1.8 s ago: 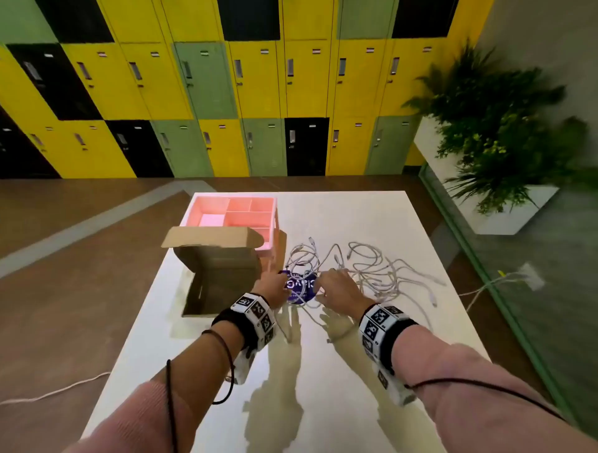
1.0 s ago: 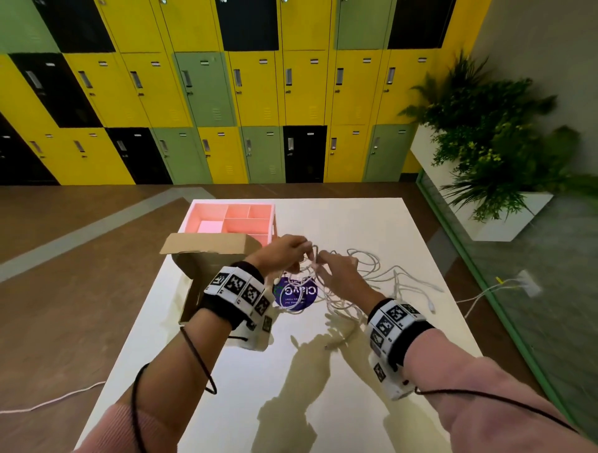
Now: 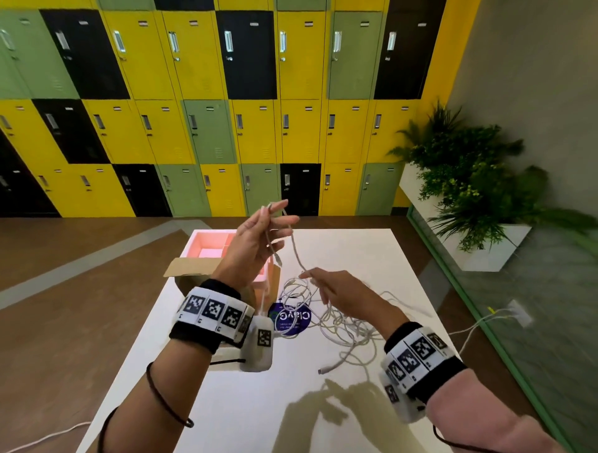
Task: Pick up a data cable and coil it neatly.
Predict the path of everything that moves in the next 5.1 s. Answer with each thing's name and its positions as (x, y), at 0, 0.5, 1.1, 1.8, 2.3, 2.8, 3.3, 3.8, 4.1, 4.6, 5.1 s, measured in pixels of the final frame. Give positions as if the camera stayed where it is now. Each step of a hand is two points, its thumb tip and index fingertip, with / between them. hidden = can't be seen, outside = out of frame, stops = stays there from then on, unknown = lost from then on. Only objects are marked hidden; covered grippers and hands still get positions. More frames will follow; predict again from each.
white data cable: (291, 238) (303, 263) (313, 266) (296, 253) (309, 260) (319, 260) (318, 259) (316, 243) (311, 242) (302, 252) (310, 263)
left hand: (266, 208)/(287, 202) (301, 244)/(315, 255) (307, 246)/(301, 260) (297, 219)/(312, 222) (308, 245)/(324, 249) (318, 243)/(336, 260) (313, 237)/(311, 251) (304, 223)/(310, 239) (303, 224)/(328, 225) (306, 240)/(311, 253) (311, 252)/(328, 268)
right hand: (314, 279)/(303, 276) (303, 253)/(309, 250) (318, 232)/(316, 243) (311, 280)/(303, 286) (307, 260)/(316, 264) (326, 236)/(323, 236) (322, 242)/(326, 257) (334, 239)/(326, 249) (326, 287)/(314, 290) (303, 272)/(304, 272) (313, 249)/(324, 246)

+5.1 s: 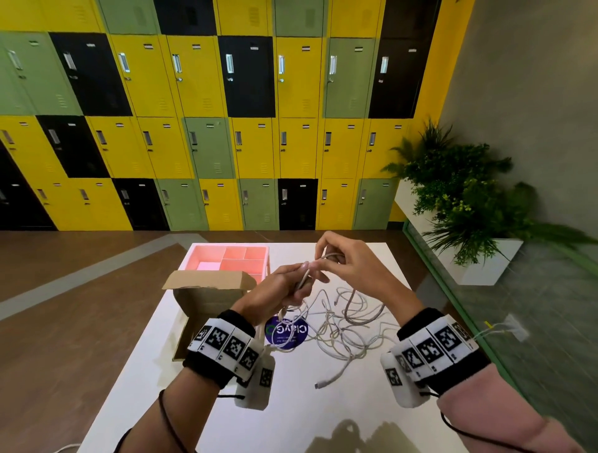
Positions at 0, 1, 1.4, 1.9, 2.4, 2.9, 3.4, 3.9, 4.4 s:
white data cable: (306, 276) (303, 268) (297, 274) (291, 277) (302, 293) (307, 296) (311, 293) (330, 289) (322, 289)
left hand: (308, 265)/(324, 280) (293, 246)/(290, 264) (291, 246)/(307, 254) (298, 265)/(307, 274) (306, 279)/(316, 300) (305, 271)/(299, 287) (302, 267)/(314, 285) (310, 275)/(326, 291) (302, 270)/(306, 291)
right hand: (309, 262)/(320, 259) (326, 273)/(316, 282) (311, 303)/(310, 312) (297, 292)/(304, 303) (311, 271)/(317, 281) (310, 280)/(312, 292) (320, 286)/(325, 297) (340, 282)/(339, 293) (342, 295)/(336, 302)

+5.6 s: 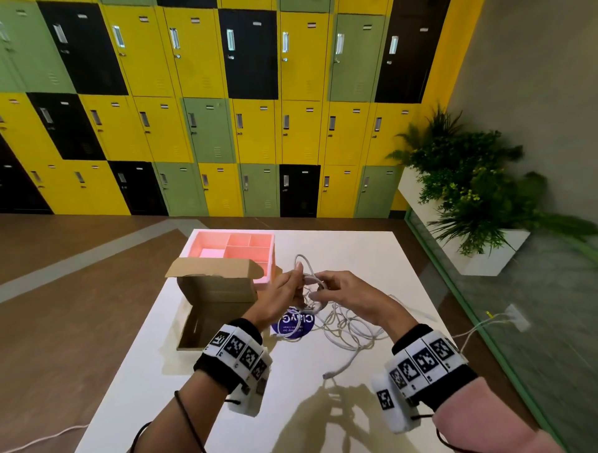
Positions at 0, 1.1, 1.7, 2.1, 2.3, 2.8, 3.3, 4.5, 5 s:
white data cable: (309, 288) (305, 286) (319, 287) (319, 282) (317, 279) (319, 281) (318, 280) (322, 277) (322, 271)
left hand: (301, 264)/(315, 291) (295, 266)/(302, 273) (318, 273)/(316, 282) (320, 270)/(316, 275) (316, 266)/(314, 272) (319, 270)/(318, 275) (319, 267)/(317, 275) (302, 259)/(324, 276) (311, 276)/(318, 280)
right hand: (309, 294)/(301, 283) (342, 274)/(332, 274) (349, 272)/(344, 268) (333, 278)/(333, 265) (334, 278)/(324, 268) (329, 263)/(314, 273) (328, 263)/(316, 292) (334, 263)/(333, 267) (330, 271)/(333, 262)

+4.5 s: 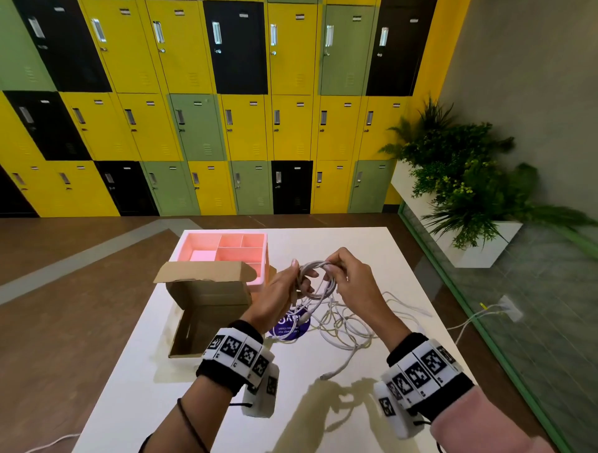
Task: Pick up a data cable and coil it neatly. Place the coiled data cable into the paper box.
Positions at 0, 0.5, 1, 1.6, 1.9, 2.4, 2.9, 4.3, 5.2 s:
white data cable: (317, 279) (316, 273) (316, 263) (311, 267) (313, 267) (315, 266) (310, 268) (305, 279) (219, 322)
left hand: (296, 261)/(319, 278) (306, 278)/(312, 282) (308, 274)/(313, 274) (299, 275)/(305, 278) (302, 278)/(310, 283) (302, 275)/(310, 277) (295, 268)/(300, 269) (294, 284)/(292, 284) (207, 315)/(207, 313)
right hand: (329, 264)/(328, 268) (325, 272)/(328, 263) (320, 278)/(334, 264) (341, 265)/(330, 262) (335, 268)/(324, 264) (324, 267)/(323, 259) (315, 272)/(313, 263) (310, 280)/(311, 275) (231, 317)/(231, 309)

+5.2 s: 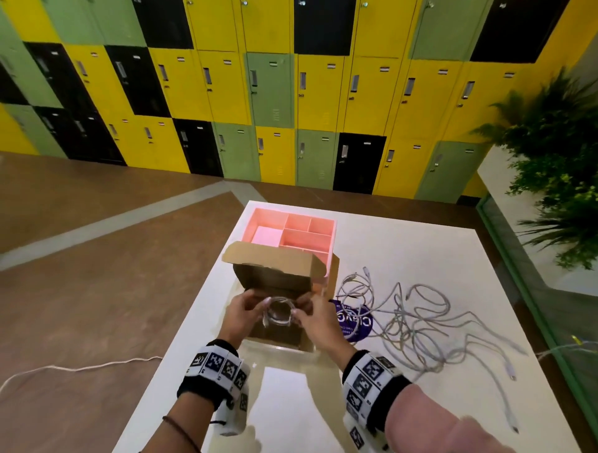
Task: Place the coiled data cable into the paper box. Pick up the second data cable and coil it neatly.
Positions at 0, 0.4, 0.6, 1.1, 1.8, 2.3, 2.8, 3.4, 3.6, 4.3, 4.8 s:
white data cable: (279, 311) (266, 321) (264, 325) (271, 324) (265, 325) stops
white data cable: hidden hidden hidden hidden (380, 314) (380, 292) (400, 257) (444, 283) (447, 291) (436, 308) (430, 307)
left hand: (269, 302)/(269, 299) (243, 313)/(249, 305) (244, 307)/(242, 302) (261, 313)/(261, 310) (354, 325)/(358, 311) (361, 302)/(362, 299) (371, 271)/(372, 286) (410, 265)/(410, 261) (429, 279)/(425, 263) (426, 276)/(440, 289) (395, 263)/(401, 280)
right hand: (293, 310)/(293, 301) (285, 319)/(283, 308) (287, 319)/(287, 327) (289, 320)/(287, 318) (386, 318)/(378, 302) (384, 285)/(384, 287) (447, 263)/(449, 269) (471, 280)/(462, 296) (472, 293)/(464, 306) (447, 318)/(445, 330) (452, 311)/(453, 328)

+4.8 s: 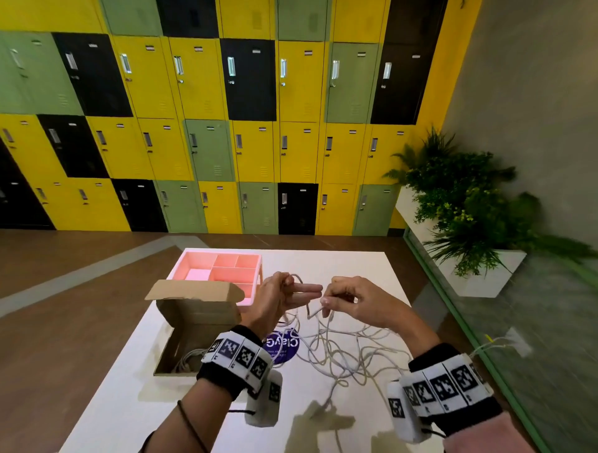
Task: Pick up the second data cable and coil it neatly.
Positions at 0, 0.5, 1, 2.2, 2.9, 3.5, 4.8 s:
white data cable: (308, 304) (306, 304) (298, 304) (271, 293) (279, 305) (282, 293) (261, 260)
left hand: (287, 276)/(288, 286) (312, 292)/(329, 306) (293, 280)/(304, 301) (260, 262)/(281, 255) (278, 293)/(288, 312) (269, 273)/(269, 288) (242, 238)/(265, 248)
right hand: (319, 301)/(321, 315) (311, 280)/(308, 289) (310, 270)/(307, 282) (280, 322)/(279, 332) (282, 291)/(293, 291) (296, 281)/(295, 293) (323, 308)/(318, 327)

